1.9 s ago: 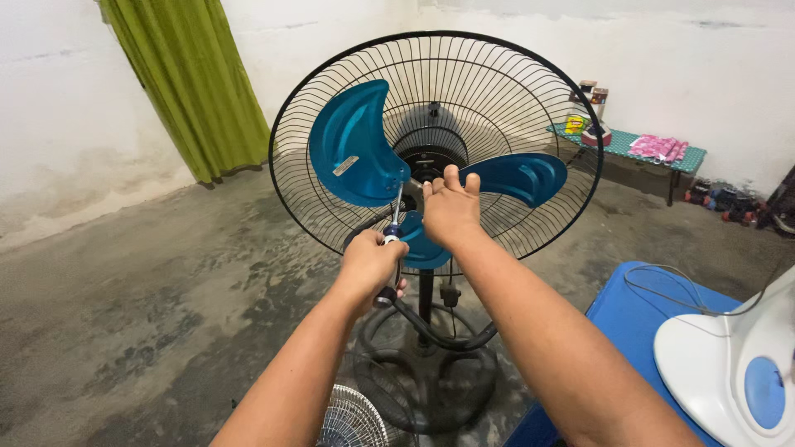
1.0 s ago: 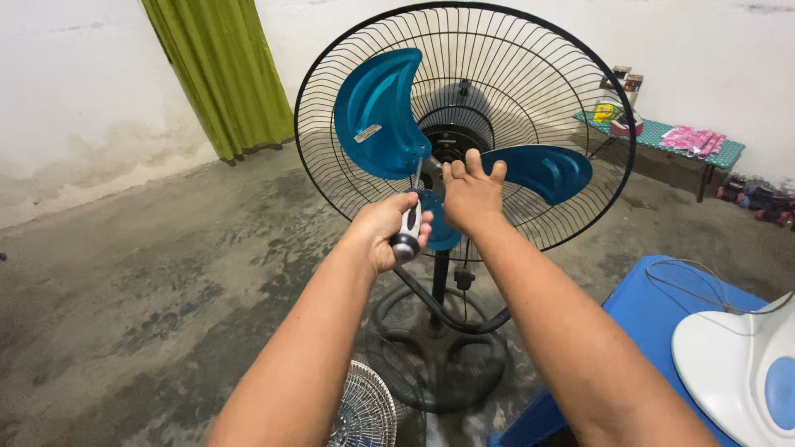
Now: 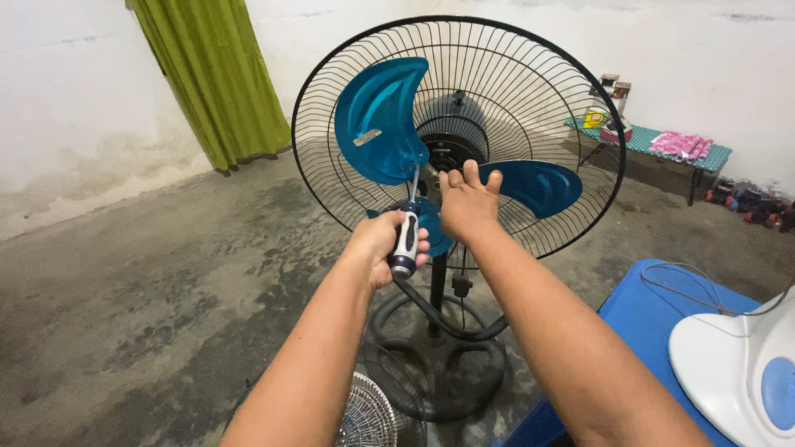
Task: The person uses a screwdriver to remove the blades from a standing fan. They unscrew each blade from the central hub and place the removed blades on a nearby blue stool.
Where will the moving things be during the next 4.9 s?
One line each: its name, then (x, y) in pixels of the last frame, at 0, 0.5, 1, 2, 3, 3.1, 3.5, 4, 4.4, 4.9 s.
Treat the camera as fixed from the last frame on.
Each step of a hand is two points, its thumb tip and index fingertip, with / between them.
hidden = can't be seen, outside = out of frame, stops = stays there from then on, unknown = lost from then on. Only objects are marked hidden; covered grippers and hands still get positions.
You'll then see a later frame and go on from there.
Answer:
left hand: (404, 210)/(418, 225) (415, 207)/(422, 219) (412, 211)/(426, 225) (408, 206)/(426, 214) (418, 220)/(423, 230) (435, 223)/(432, 232) (428, 218)/(429, 223) (441, 247)/(436, 242) (431, 250)/(420, 240) (430, 243)/(430, 242)
right hand: (444, 214)/(443, 172) (448, 215)/(445, 172) (447, 218)/(446, 174) (413, 197)/(409, 203) (414, 202)/(411, 209) (412, 198)/(416, 208) (429, 196)/(418, 202) (422, 210)/(419, 206) (414, 213)/(412, 212) (414, 210)/(414, 212)

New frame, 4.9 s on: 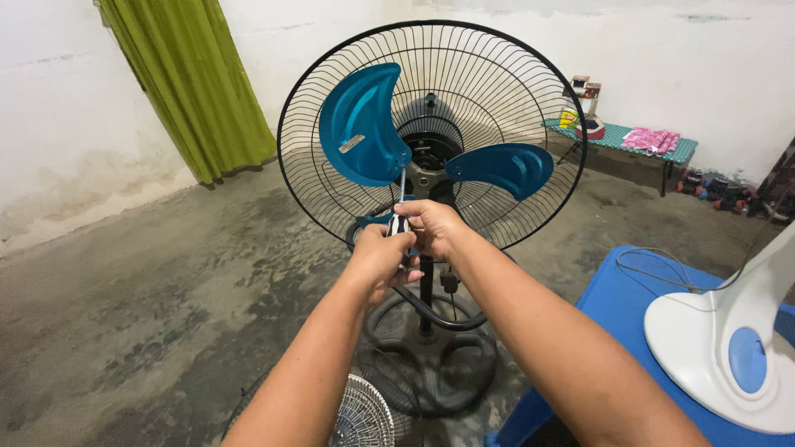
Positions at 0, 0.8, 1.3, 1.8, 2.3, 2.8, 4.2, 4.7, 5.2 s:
left hand: (415, 236)/(415, 236) (413, 235)/(414, 235) (401, 218)/(413, 230) (418, 229)/(417, 233) (405, 219)/(416, 230) (401, 215)/(413, 229) (405, 215)/(412, 223) (424, 219)/(425, 228) (420, 217)/(417, 228)

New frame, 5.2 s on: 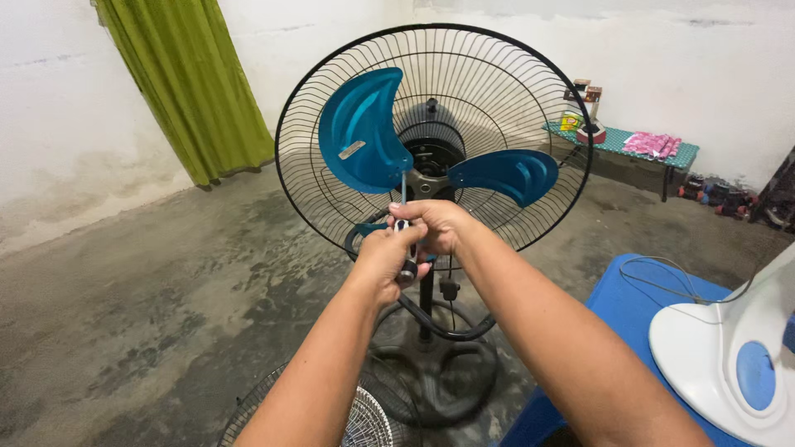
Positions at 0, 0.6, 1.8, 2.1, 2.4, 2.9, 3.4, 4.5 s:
screwdriver with blue and white handle: (402, 225) (396, 232) (291, 128) (309, 146) (308, 148) (309, 158) (312, 159) (313, 165)
left hand: (421, 226)/(418, 237) (419, 247)/(403, 246) (312, 144)/(275, 108) (331, 156)/(305, 134) (327, 156)/(310, 152) (328, 165)/(312, 165) (328, 168)/(316, 169) (327, 175)/(315, 177)
right hand: (396, 206)/(396, 220) (377, 207)/(382, 221) (397, 198)/(406, 200) (415, 191)/(418, 186) (411, 187)/(417, 185) (410, 182)/(419, 189) (412, 187)/(418, 180) (417, 193)/(417, 189)

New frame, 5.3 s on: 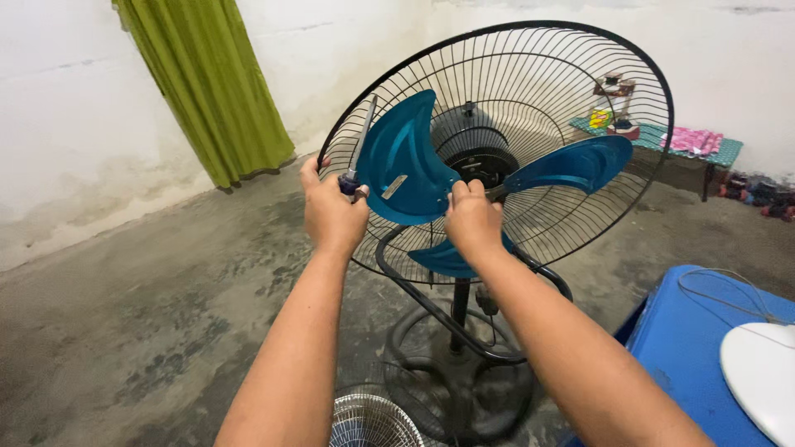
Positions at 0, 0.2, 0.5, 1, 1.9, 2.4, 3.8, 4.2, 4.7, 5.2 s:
screwdriver with blue and white handle: (349, 179) (349, 180) (349, 179) (351, 182) (351, 183) (351, 185) (348, 187) (391, 213) (502, 264) (610, 336)
left hand: (364, 190)/(351, 187) (365, 192)/(351, 188) (364, 193)/(351, 190) (365, 191)/(352, 192) (365, 193)/(352, 194) (366, 194)/(352, 195) (367, 196)/(351, 189) (410, 214)/(389, 209) (523, 271)/(503, 262) (630, 360)/(607, 346)
right hand: (451, 201)/(458, 196) (451, 200)/(458, 198) (453, 191)/(458, 200) (454, 199)/(459, 198) (452, 199)/(461, 197) (452, 193)/(457, 203) (462, 212)/(470, 210) (493, 231)/(501, 230) (577, 279)/(585, 279) (691, 360)/(695, 358)

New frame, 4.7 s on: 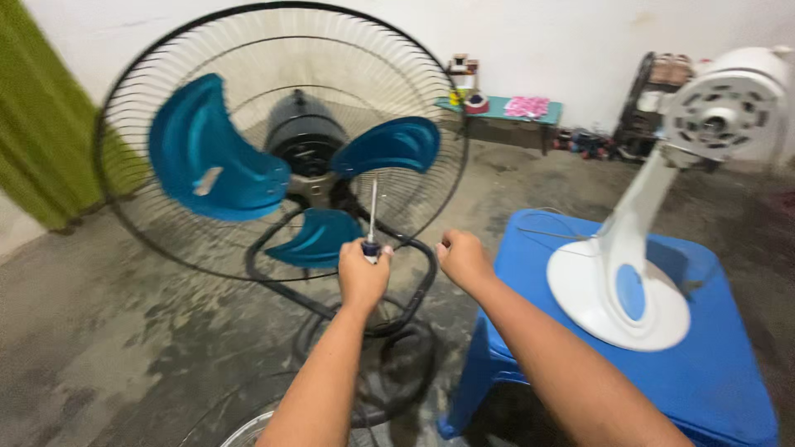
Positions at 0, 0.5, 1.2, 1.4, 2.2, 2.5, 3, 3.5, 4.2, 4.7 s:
screwdriver with blue and white handle: (370, 247) (477, 288) (515, 311) (506, 311) (397, 300) (352, 300) (295, 278) (292, 272) stops
left hand: (389, 249)/(371, 245) (494, 304)/(477, 297) (531, 329)/(515, 321) (521, 329)/(505, 322) (415, 315)/(400, 312) (373, 308)/(359, 307) (298, 264)/(298, 274) (291, 252)/(299, 256) stops
right hand: (438, 246)/(445, 244) (535, 290)/(539, 288) (560, 329)/(563, 327) (560, 317)/(562, 316) (437, 266)/(442, 254) (379, 265)/(384, 249) (310, 241)/(310, 216) (310, 221)/(312, 177) (311, 224)/(312, 177) (308, 216)/(314, 175)

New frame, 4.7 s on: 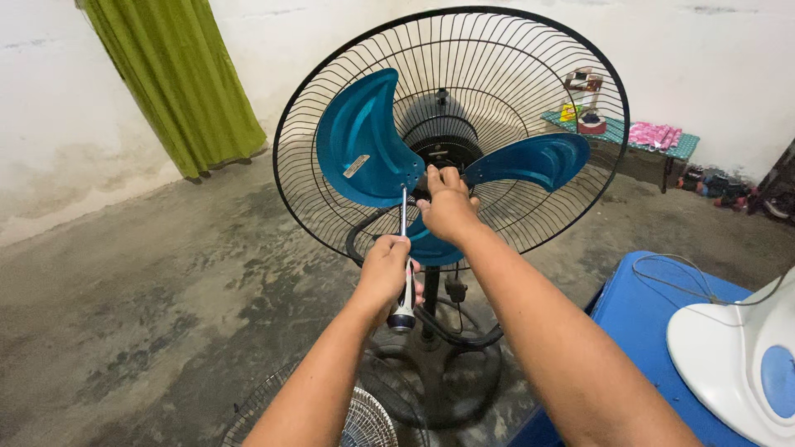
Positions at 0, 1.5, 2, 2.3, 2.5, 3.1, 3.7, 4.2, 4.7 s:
teal fan blade with sticker: (361, 144) (361, 144) (361, 144) (408, 217) (397, 220) (405, 218) stops
left hand: (406, 240)/(410, 243) (392, 218)/(408, 235) (406, 232)/(417, 239) (401, 221)/(416, 238) (404, 221)/(419, 239) (427, 229)/(426, 240) (428, 232)/(427, 242) (403, 223)/(413, 237) (400, 222)/(409, 233)
right hand: (419, 207)/(431, 168) (421, 202)/(427, 172) (421, 204)/(430, 171) (417, 200)/(430, 171) (421, 195)/(431, 173) (427, 187)/(434, 173) stops

